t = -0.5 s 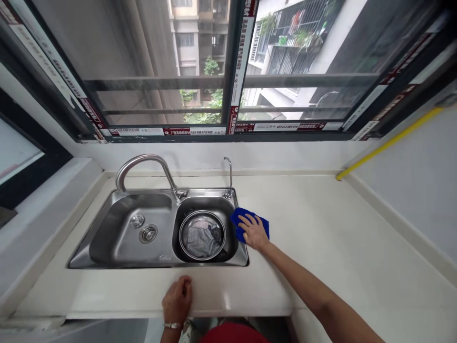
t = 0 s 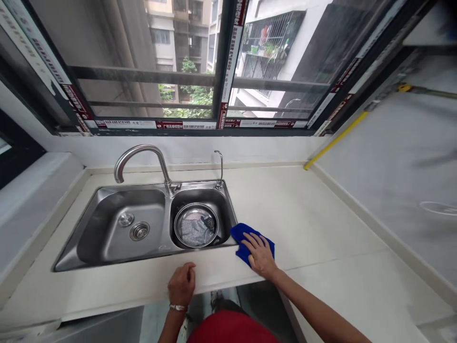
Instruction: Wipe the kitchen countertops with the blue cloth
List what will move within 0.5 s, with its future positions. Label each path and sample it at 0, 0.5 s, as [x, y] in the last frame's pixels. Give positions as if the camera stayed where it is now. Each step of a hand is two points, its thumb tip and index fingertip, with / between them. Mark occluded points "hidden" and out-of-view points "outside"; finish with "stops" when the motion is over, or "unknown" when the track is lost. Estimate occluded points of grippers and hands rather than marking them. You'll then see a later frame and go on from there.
blue cloth: [252, 244] [223, 269]
left hand: [189, 268]/[193, 266] [168, 308]/[175, 305]
right hand: [251, 256]/[241, 243] [217, 287]/[210, 261]

